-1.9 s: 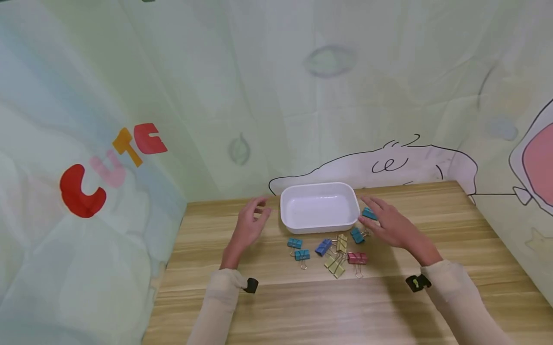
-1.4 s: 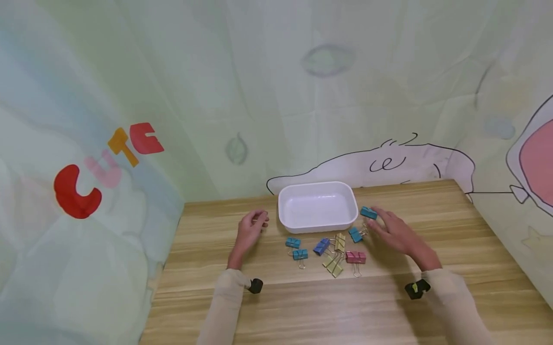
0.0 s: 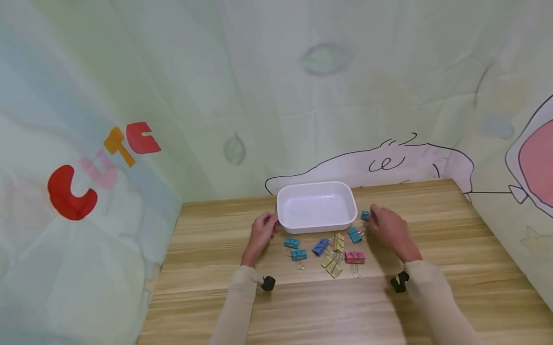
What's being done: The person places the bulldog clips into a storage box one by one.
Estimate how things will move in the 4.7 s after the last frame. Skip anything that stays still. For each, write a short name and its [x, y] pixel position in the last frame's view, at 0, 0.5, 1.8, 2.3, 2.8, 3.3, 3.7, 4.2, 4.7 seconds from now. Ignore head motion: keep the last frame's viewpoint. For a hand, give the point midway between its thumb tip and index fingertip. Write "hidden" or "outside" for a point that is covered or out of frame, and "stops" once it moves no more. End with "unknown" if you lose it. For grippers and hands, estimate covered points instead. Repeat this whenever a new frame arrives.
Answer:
teal bulldog clip: [366, 216] [371, 218] [338, 188] [328, 218] stops
right hand: [359, 218] [365, 213] [330, 180] [321, 177] [335, 187] [349, 204] [353, 221] [350, 231] [351, 228]

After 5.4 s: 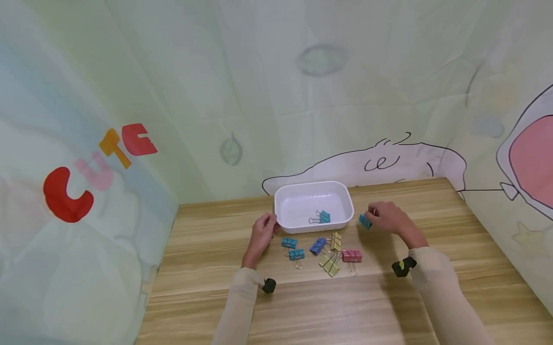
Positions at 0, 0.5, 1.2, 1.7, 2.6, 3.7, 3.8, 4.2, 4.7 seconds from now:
teal bulldog clip: [365, 221] [362, 205] [346, 196] [336, 217] stops
right hand: [355, 216] [352, 202] [336, 191] [339, 191] [345, 212] [342, 254] [342, 256] [342, 257] [347, 249]

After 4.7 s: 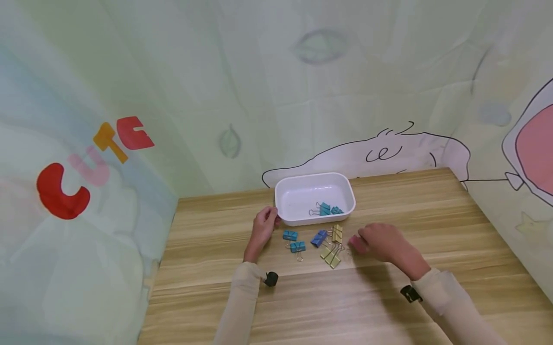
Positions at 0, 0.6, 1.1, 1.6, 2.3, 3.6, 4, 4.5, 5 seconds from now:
pink bulldog clip: [356, 243] [359, 222] [346, 205] [341, 193] [330, 194] stops
large yellow bulldog clip: [331, 258] [331, 258] [331, 258] [331, 258] [331, 258] [331, 258] [327, 264] [327, 264] [319, 243]
right hand: [348, 242] [350, 219] [338, 199] [332, 187] [325, 181] [326, 249] [323, 255] [318, 257] [311, 237]

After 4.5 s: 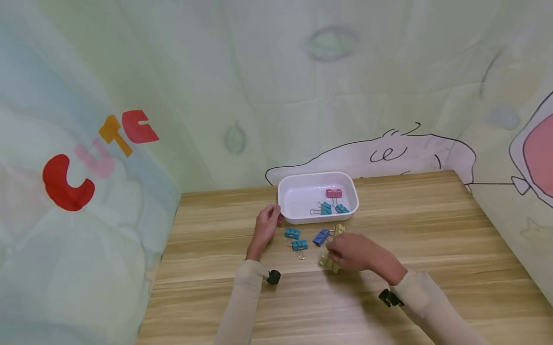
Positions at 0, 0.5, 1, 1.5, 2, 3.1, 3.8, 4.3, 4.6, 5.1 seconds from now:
large yellow bulldog clip: [328, 264] [321, 242] [315, 221] [310, 210] [307, 202] stops
right hand: [320, 256] [314, 236] [306, 214] [300, 203] [298, 196] [294, 194] [309, 209] [319, 225] [321, 228] [329, 226]

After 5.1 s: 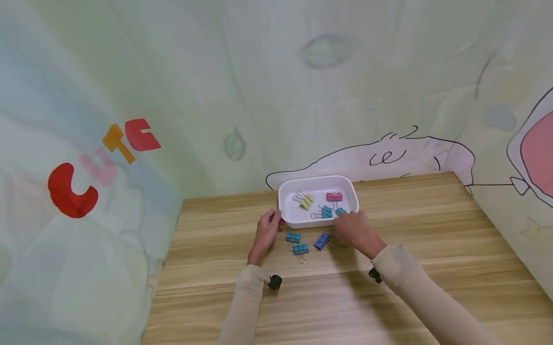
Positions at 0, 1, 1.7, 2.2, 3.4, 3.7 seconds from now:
yellow bulldog clip: hidden [348, 231] [333, 223] [314, 210] [305, 205] [311, 214]
right hand: [329, 229] [344, 228] [327, 219] [310, 208] [299, 198] [299, 199]

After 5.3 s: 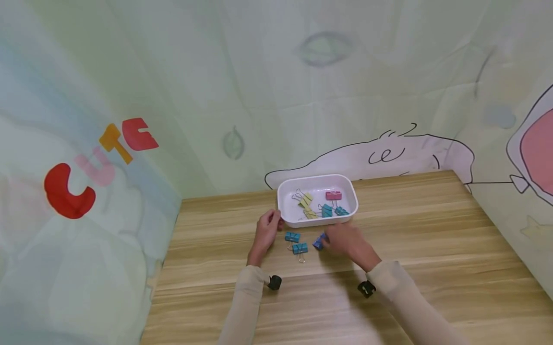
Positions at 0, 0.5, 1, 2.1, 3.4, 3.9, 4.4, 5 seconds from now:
blue bulldog clip: [320, 241] [322, 242] [327, 244] [324, 202] [318, 199] stops
right hand: [316, 242] [318, 242] [317, 237] [313, 196] [312, 177] [310, 182] [307, 195] [304, 221]

